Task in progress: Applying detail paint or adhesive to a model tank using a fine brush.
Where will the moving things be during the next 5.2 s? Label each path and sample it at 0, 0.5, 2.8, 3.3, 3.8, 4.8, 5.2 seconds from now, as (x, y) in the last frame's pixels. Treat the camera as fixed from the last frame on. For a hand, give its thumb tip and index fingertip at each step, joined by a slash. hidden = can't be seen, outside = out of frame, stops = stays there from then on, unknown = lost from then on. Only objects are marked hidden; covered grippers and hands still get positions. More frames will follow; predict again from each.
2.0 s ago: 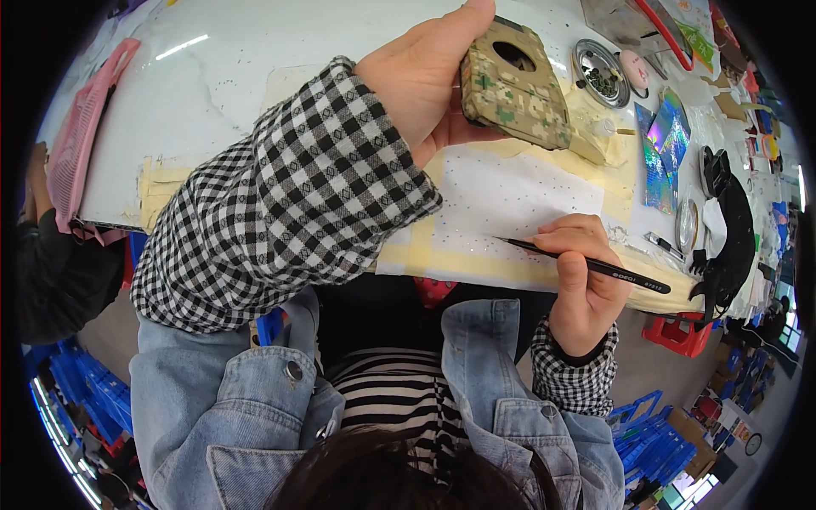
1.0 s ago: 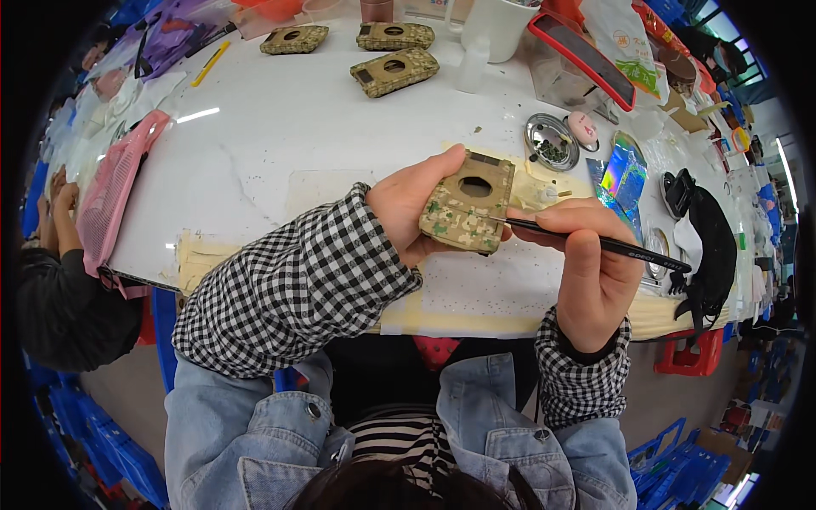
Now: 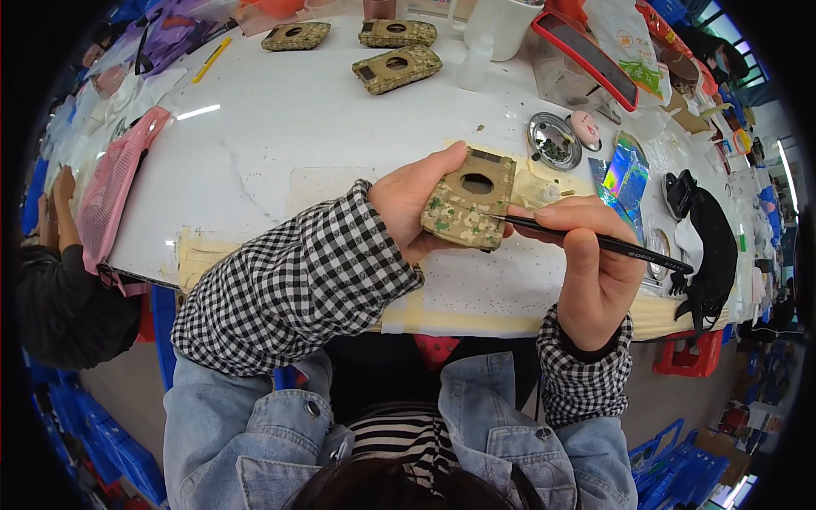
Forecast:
camouflage model tank hull: (471, 198) (471, 198) (469, 198) (470, 198) (310, 96) (262, 101) (262, 101)
black tweezers: (594, 240) (594, 239) (593, 242) (607, 234) (674, 227) (672, 231) (668, 235)
left hand: (456, 140)/(498, 174) (460, 139)/(501, 174) (456, 141)/(498, 175) (459, 138)/(499, 172) (286, 70)/(300, 71) (256, 56)/(263, 36) (278, 54)/(285, 25)

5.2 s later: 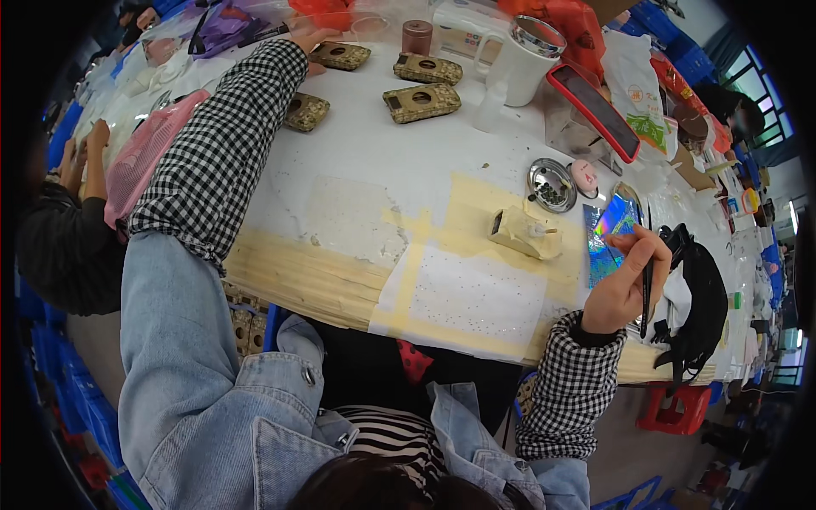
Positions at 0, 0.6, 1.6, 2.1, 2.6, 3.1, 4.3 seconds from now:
camouflage model tank hull: (339, 56) (347, 13) (473, 181) (478, 202) (481, 211) hidden (470, 195)
black tweezers: (646, 278) (647, 274) (582, 262) (623, 278) (570, 263) (567, 261) (563, 320)
thin yellow-handled glue applicator: (549, 231) (549, 231) (552, 232) (586, 238) (524, 231) (522, 231) (544, 234)
left hand: (320, 67)/(330, 41) (317, 29)/(324, 15) (441, 146)/(479, 164) (457, 162)/(491, 180) (462, 167)/(493, 179) unknown
right hand: (649, 242)/(636, 230) (647, 238)/(635, 227) (556, 237)/(566, 226) (589, 245)/(601, 230) (527, 234)/(537, 223) (523, 232)/(536, 224) (540, 313)/(575, 267)

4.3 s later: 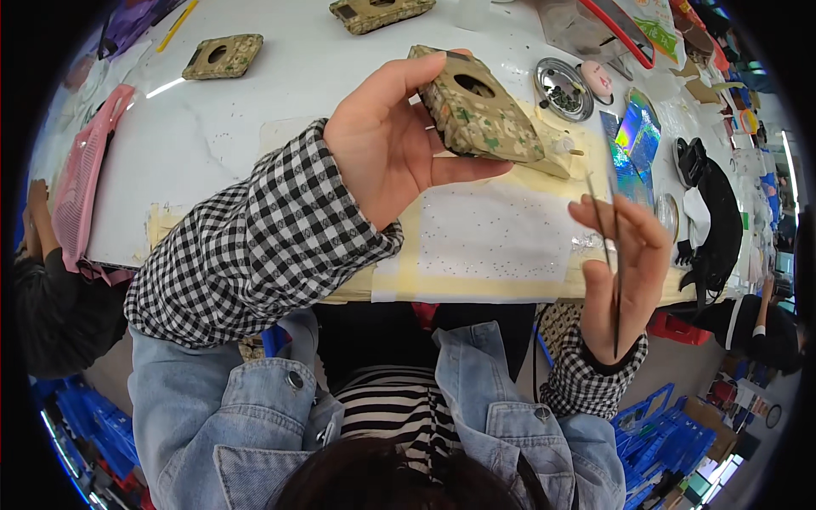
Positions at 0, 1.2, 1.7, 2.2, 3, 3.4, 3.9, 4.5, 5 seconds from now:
camouflage model tank hull: (477, 107) (484, 111) (485, 111) (486, 110) (486, 110) (482, 113) (487, 123) stops
black tweezers: (615, 265) (550, 276) (550, 275) (551, 274) (554, 274) (646, 259) (635, 214) (627, 208) (626, 206)
left hand: (426, 52)/(478, 67) (435, 55)/(479, 73) (433, 59)/(496, 83) unknown
right hand: (589, 259)/(619, 195) (505, 269)/(511, 262) (507, 270)/(511, 265) (509, 268)/(515, 262) (513, 267)/(517, 263) (645, 251)/(627, 238) (592, 188)/(592, 169) (584, 181)/(584, 164) (600, 182)/(582, 164)

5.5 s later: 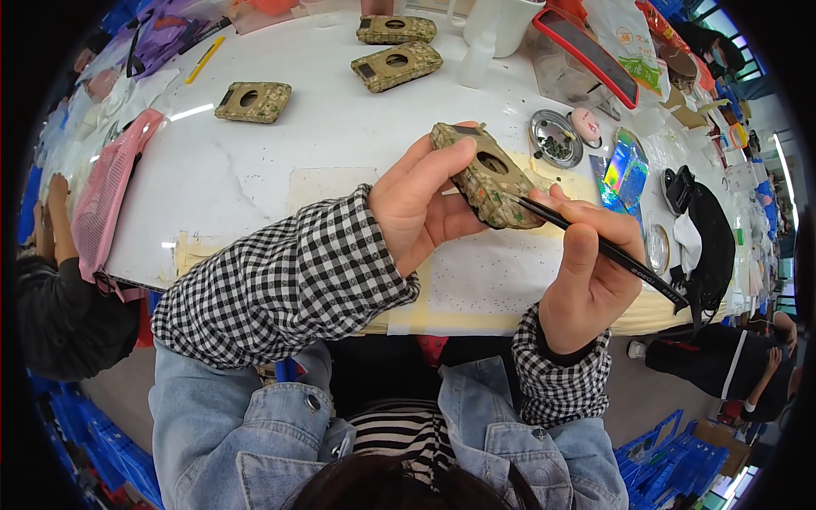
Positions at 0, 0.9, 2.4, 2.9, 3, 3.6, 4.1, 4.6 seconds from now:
camouflage model tank hull: (488, 177) (489, 178) (482, 179) (491, 191) (491, 192) (494, 193) (493, 192) (482, 184)
black tweezers: (600, 244) (600, 246) (595, 238) (623, 255) (608, 241) (601, 234) (605, 235) (608, 235)
thin yellow-handled glue applicator: hidden hidden (566, 197) (577, 210) (561, 203) (550, 200) (559, 200) (576, 192)
right hand: (577, 226)/(566, 211) (579, 227)/(567, 212) (573, 205)/(585, 195) (590, 214)/(593, 198) (576, 204)/(574, 190) (569, 200)/(564, 189) (584, 199)/(576, 189) (591, 195)/(601, 192)

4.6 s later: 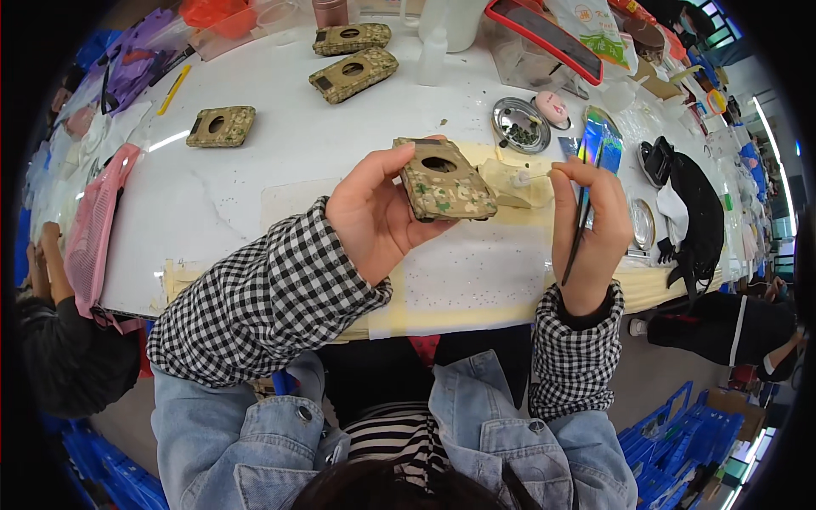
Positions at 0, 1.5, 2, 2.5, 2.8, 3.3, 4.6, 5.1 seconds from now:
black tweezers: (581, 214) (557, 290) (557, 290) (556, 290) (558, 289) (610, 250) (562, 215) (561, 215)
right hand: (558, 176)/(568, 171) (536, 284)/(532, 288) (535, 283)/(532, 286) (536, 283)/(532, 287) (538, 284)/(534, 286) (611, 246)/(594, 239) (528, 206)/(524, 198) (529, 208)/(525, 200)

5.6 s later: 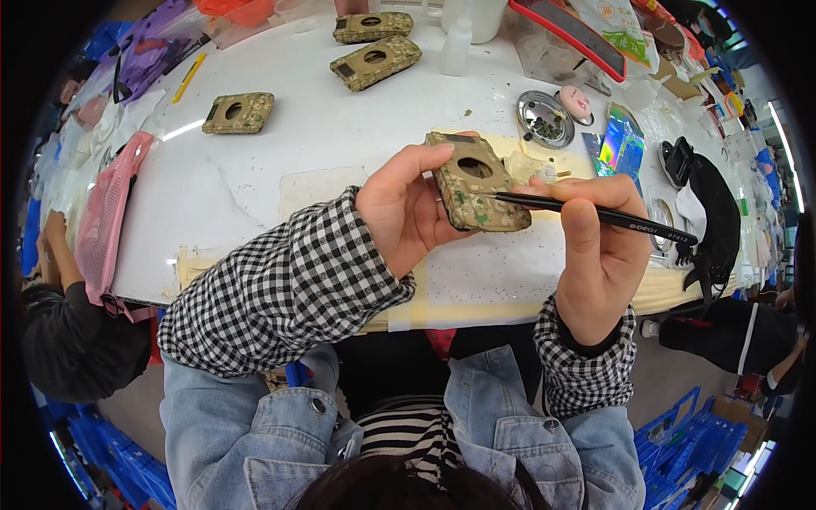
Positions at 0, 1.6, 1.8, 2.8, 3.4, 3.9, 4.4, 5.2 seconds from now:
thin yellow-handled glue applicator: (562, 173) (562, 173) (562, 173) (565, 175) (549, 190) (544, 188) (547, 188) (560, 170)

